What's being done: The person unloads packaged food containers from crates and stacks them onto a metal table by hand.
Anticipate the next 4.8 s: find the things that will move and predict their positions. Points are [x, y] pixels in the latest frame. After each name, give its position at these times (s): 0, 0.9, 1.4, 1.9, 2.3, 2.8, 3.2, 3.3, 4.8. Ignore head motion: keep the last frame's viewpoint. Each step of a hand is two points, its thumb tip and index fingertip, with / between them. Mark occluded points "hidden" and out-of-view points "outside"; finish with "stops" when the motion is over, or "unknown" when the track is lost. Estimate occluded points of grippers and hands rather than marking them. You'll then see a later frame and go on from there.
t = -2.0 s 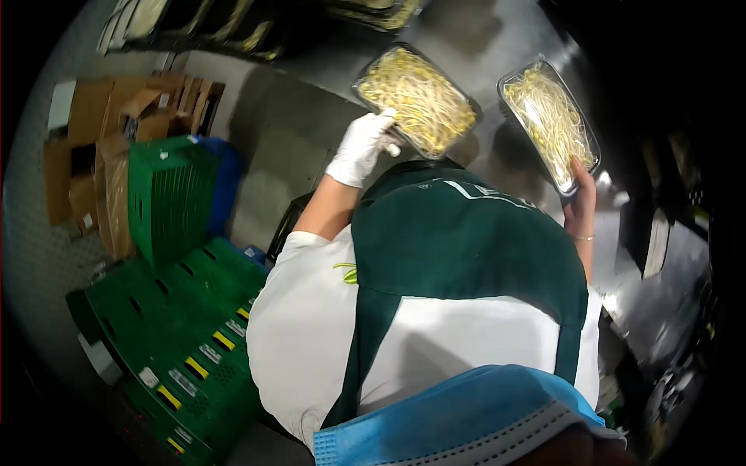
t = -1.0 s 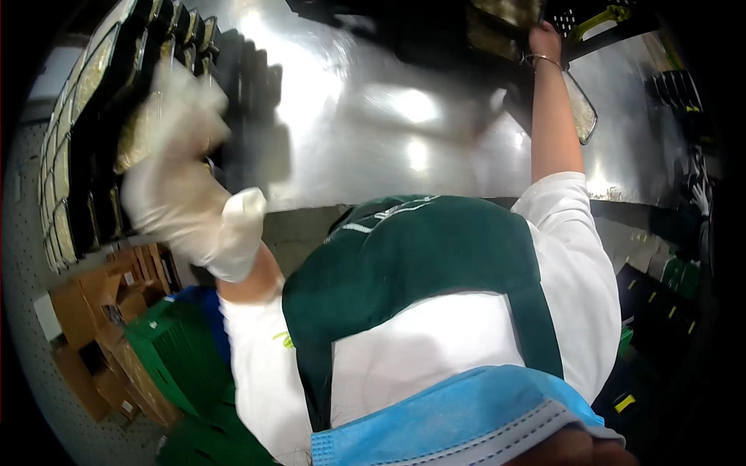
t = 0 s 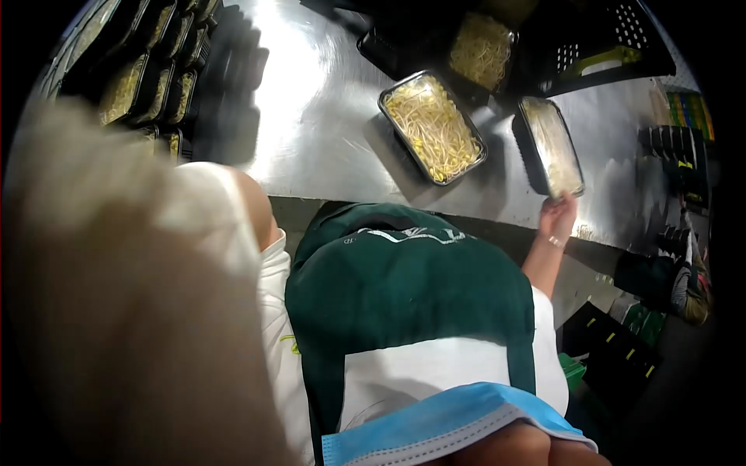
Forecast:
black tray of bean sprouts: [550, 146] [401, 72] [90, 88] [87, 93] [87, 93] [87, 93] [87, 93] [87, 93] hidden
black tray of bean sprouts: [431, 128] [411, 154] [91, 186] [99, 157] [99, 157] [99, 157] hidden hidden hidden
black tray of bean sprouts: [481, 51] [481, 51] [481, 51] [487, 40] [437, 105] [389, 136] [68, 222] [65, 203] [52, 199]
black tray of bean sprouts: [513, 7] [513, 7] [513, 7] [513, 7] [513, 7] [540, 101] [523, 135] [472, 96] [62, 84]
black tray of bean sprouts: hidden hidden hidden hidden hidden [512, 13] [512, 13] [512, 13] [364, 115]
left hand: [426, 450]/[487, 387] [375, 131]/[378, 129] [83, 209]/[84, 208] [266, 102]/[275, 101] [433, 102]/[407, 88] [357, 134]/[348, 151] [65, 249]/[65, 236] [60, 226]/[64, 223] [321, 145]/[329, 141]
right hand: [565, 188]/[565, 190] [454, 118]/[442, 100] [84, 98]/[90, 101] [502, 67]/[481, 80] [484, 148]/[485, 151] [573, 122]/[551, 106] [543, 160]/[546, 151] [521, 132]/[509, 117] [422, 112]/[398, 109]

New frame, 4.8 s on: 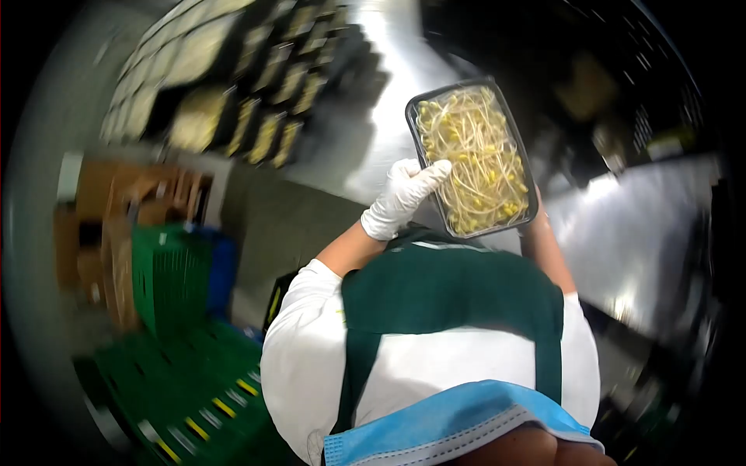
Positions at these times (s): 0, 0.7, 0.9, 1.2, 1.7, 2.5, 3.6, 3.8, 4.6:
black tray of bean sprouts: [472, 157] [179, 99] stops
large dark green perforated crate: [577, 76] [577, 76] [577, 76] [574, 46] [645, 111] [631, 131] stops
black tray of bean sprouts: hidden hidden hidden hidden hidden [567, 201] [440, 157] [419, 165] [456, 202]
black tray of bean sprouts: hidden hidden hidden [533, 96] [533, 96] [533, 96] [489, 138] [507, 170] [453, 147]
left hand: [447, 167]/[451, 167] [139, 131]/[158, 137] [140, 150]/[159, 159] [389, 80]/[397, 99] [482, 35]/[493, 15] [546, 223]/[578, 179] [433, 101]/[420, 135] [389, 139]/[390, 153] [441, 168]/[450, 178]
right hand: [517, 164]/[499, 158] [397, 159]/[396, 146] [526, 129]/[541, 120] [671, 143]/[675, 140] [698, 200]/[699, 201] [614, 260]/[625, 247] [536, 146]/[507, 134] [548, 176]/[522, 161] [519, 169]/[516, 166]

